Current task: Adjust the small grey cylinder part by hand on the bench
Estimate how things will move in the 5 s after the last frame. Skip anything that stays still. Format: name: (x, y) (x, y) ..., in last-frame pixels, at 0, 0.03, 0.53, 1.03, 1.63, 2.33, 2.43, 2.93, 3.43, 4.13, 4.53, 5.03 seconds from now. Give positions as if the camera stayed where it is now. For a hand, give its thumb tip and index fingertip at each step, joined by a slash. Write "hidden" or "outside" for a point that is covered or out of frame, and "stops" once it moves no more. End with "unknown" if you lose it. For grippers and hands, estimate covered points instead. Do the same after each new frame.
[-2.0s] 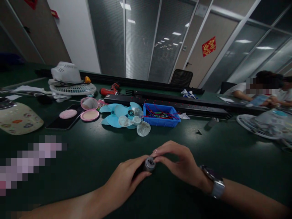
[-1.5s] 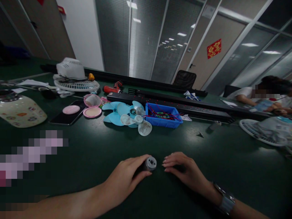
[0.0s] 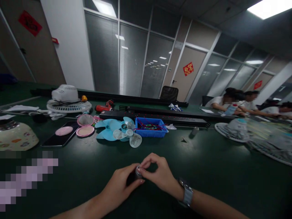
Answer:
small grey cylinder part: (139, 172) (138, 173) outside outside outside outside outside outside outside outside outside outside
left hand: (142, 181)/(145, 170) (143, 181)/(145, 171) outside outside outside outside outside outside outside outside outside outside
right hand: (139, 170)/(141, 169) (139, 171)/(141, 169) outside/(144, 217) outside outside outside outside outside outside outside unknown

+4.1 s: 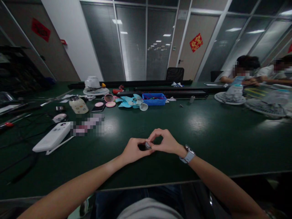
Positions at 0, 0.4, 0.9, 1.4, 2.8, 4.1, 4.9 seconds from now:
right hand: (149, 145)/(149, 143) (147, 145)/(149, 141) (148, 145)/(149, 141) (149, 146)/(149, 142) (152, 144)/(150, 135) (148, 150)/(151, 145) (149, 149)/(151, 147)

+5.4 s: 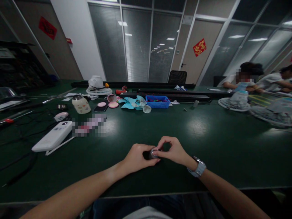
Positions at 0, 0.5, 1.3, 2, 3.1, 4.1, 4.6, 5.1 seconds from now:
left hand: (159, 160)/(161, 154) (159, 161)/(161, 153) (159, 158)/(159, 150) (159, 157)/(159, 149) (158, 157)/(159, 149) (156, 157)/(157, 154) (158, 158)/(158, 151) (157, 152)/(158, 138)
right hand: (154, 154)/(157, 150) (157, 153)/(160, 145) (165, 156)/(160, 149) (156, 150)/(155, 148) (155, 150)/(155, 150) (156, 150)/(157, 150) (153, 150)/(155, 149) (157, 144)/(156, 142)

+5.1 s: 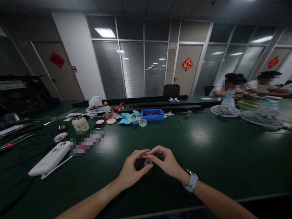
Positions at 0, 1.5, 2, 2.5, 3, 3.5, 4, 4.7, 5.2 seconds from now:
small grey cylinder part: (148, 164) (150, 166) (148, 164) (148, 165) (149, 165) (149, 164) (137, 149) (129, 141) (129, 141)
left hand: (151, 165)/(151, 151) (148, 160)/(139, 160) (137, 156)/(132, 152) (138, 164)/(138, 152) (146, 160)/(140, 155) (151, 161)/(148, 156) (138, 146)/(135, 143) (130, 139)/(126, 138) (130, 138)/(127, 135)
right hand: (149, 157)/(149, 154) (149, 178)/(150, 164) (147, 175)/(146, 162) (147, 174)/(146, 163) (146, 174)/(147, 165) (148, 172)/(149, 167) (137, 158)/(138, 153) (129, 148)/(129, 145) (129, 149)/(129, 145)

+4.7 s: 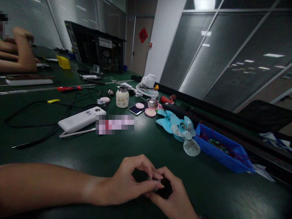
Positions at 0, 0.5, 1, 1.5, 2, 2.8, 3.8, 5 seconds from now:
small grey cylinder part: (154, 184) (155, 184) (155, 183) (155, 194) (154, 194) (159, 180) (160, 182) (159, 184)
left hand: (159, 189)/(152, 180) (161, 196)/(159, 175) (159, 191)/(162, 170) (158, 203)/(167, 182) (161, 192)/(157, 173) (148, 168)/(153, 152) (165, 189)/(169, 175) (167, 190)/(165, 172)
right hand: (147, 193)/(151, 183) (146, 193)/(151, 183) (147, 194)/(152, 184) (146, 206)/(152, 189) (145, 206)/(153, 190) (153, 187)/(155, 175) (155, 185)/(157, 178) (152, 190)/(158, 182)

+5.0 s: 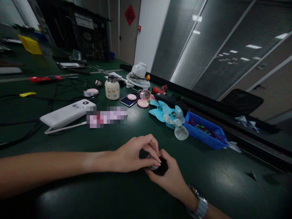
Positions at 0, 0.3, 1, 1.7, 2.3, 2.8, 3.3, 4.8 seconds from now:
left hand: (160, 167)/(158, 154) (157, 152)/(152, 142) (151, 146)/(150, 138) (160, 170)/(159, 155) (158, 172)/(163, 153) (158, 170)/(160, 154) (160, 171)/(157, 155) (159, 168)/(161, 160)

